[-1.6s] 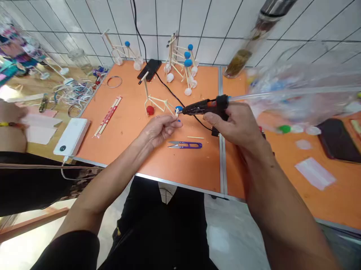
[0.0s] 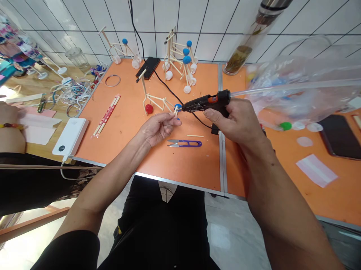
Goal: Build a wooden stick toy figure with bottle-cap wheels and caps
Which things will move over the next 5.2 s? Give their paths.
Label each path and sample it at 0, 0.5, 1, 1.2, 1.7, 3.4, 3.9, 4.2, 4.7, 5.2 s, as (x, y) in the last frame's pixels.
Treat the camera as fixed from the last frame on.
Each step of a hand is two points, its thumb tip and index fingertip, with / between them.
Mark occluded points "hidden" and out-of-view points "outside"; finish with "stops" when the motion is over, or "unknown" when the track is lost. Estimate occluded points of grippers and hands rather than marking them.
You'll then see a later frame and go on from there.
black hot glue gun: (212, 103) (212, 102) (212, 102) (212, 102) (211, 102) hidden (230, 99) stops
short wooden stick: (176, 113) (175, 112) (175, 112) (175, 112) (176, 112) (158, 120) (160, 116) (161, 112) stops
thin wooden skewer piece: hidden hidden hidden hidden hidden (185, 109) (185, 109) (187, 108) (191, 107) (195, 109)
left hand: (173, 116)/(174, 116) (174, 115)/(175, 115) (174, 115)/(174, 115) (174, 115)/(174, 115) (175, 115)/(175, 115) (156, 126)/(155, 126) (157, 122)/(160, 119) (158, 118)/(164, 116) (158, 116)/(164, 113) (159, 115)/(163, 112)

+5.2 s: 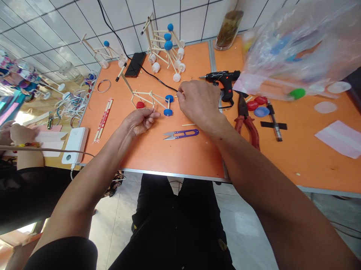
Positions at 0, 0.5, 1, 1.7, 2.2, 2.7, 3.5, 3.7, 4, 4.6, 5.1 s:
right hand: (184, 92)/(180, 94) (182, 92)/(180, 95) (183, 93)/(181, 93) (185, 92)/(182, 94) (183, 93)/(181, 95) (183, 92)/(182, 94) (176, 94)/(176, 96) (177, 94)/(176, 96) (176, 95)/(174, 97) (173, 97)/(167, 95) (171, 98)/(166, 99)

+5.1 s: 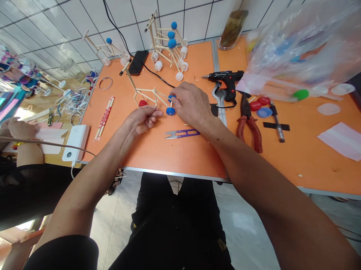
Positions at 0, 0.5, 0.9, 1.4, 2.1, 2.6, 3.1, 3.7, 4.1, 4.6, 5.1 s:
left hand: (155, 110)/(157, 106) (155, 109)/(157, 106) (156, 109)/(158, 106) (156, 110)/(159, 106) (157, 109)/(160, 105) (156, 108)/(161, 106) (156, 108)/(156, 105) (155, 119)/(151, 110) (156, 118)/(150, 110) (155, 119)/(151, 111) (149, 125)/(146, 118)
right hand: (173, 97)/(168, 98) (165, 98)/(163, 97) (160, 98)/(155, 92) (161, 99)/(156, 94) (158, 100)/(156, 96) (157, 100)/(155, 96) (160, 100)/(155, 95) (157, 100)/(155, 96) (159, 100)/(156, 96) (159, 100)/(155, 95) (170, 92)/(162, 88)

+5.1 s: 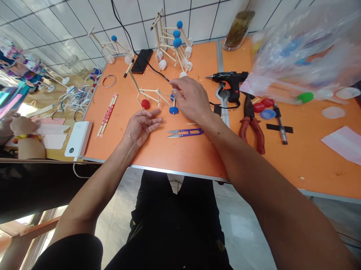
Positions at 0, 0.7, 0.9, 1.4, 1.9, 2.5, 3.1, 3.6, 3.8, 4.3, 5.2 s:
short wooden stick: (159, 102) (160, 102) (159, 102) (157, 104) (154, 106) (152, 106) (154, 106) (154, 106) (154, 106) stops
left hand: (151, 123)/(148, 116) (144, 106)/(141, 106) (143, 106)/(143, 108) (142, 101)/(143, 103) (142, 97)/(144, 97) stops
right hand: (174, 91)/(165, 87) (169, 98)/(162, 97) (168, 98)/(162, 99) (167, 101)/(161, 101) (167, 103)/(159, 103) (164, 107)/(156, 106) (168, 102)/(160, 101) (178, 115)/(168, 107) (176, 117)/(166, 111) (172, 118)/(166, 116) (171, 120)/(165, 119)

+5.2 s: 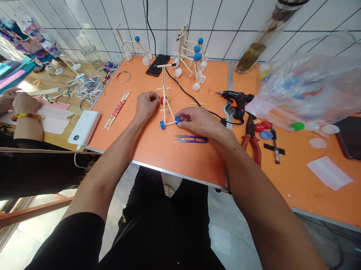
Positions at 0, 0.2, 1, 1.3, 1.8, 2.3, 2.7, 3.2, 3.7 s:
left hand: (157, 102)/(158, 102) (158, 102)/(158, 103) (162, 103)/(159, 105) (160, 103)/(159, 105) (160, 103)/(159, 105) (160, 101)/(158, 97) (174, 87)/(166, 87) (182, 78)/(173, 92) (182, 76)/(173, 91)
right hand: (179, 124)/(174, 122) (177, 123)/(173, 121) (179, 115)/(178, 121) stops

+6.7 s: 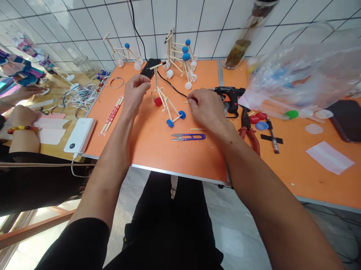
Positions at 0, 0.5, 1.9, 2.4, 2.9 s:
left hand: (150, 87)/(149, 84) (155, 98)/(155, 92) (160, 108)/(152, 101) (156, 106)/(153, 100) (154, 108)/(153, 101)
right hand: (191, 100)/(185, 102) (190, 107)/(181, 105) (185, 109)/(176, 107) (183, 109)/(176, 108) (181, 110)/(174, 109)

